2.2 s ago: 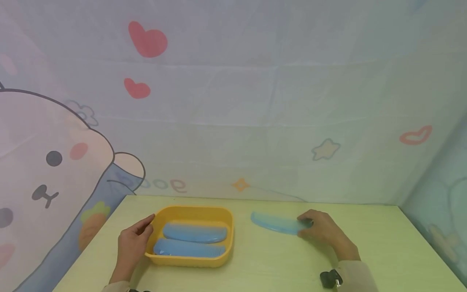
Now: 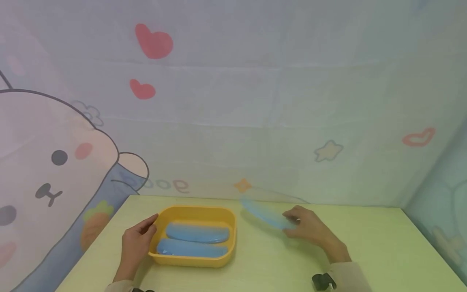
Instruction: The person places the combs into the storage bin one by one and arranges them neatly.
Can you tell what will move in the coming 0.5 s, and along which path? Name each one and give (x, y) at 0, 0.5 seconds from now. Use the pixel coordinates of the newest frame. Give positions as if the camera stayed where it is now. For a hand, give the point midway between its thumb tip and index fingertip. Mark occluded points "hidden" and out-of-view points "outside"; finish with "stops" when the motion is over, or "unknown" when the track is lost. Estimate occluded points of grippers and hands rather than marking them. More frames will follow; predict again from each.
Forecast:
translucent blue comb: (268, 216) (244, 209)
right hand: (278, 219) (258, 212)

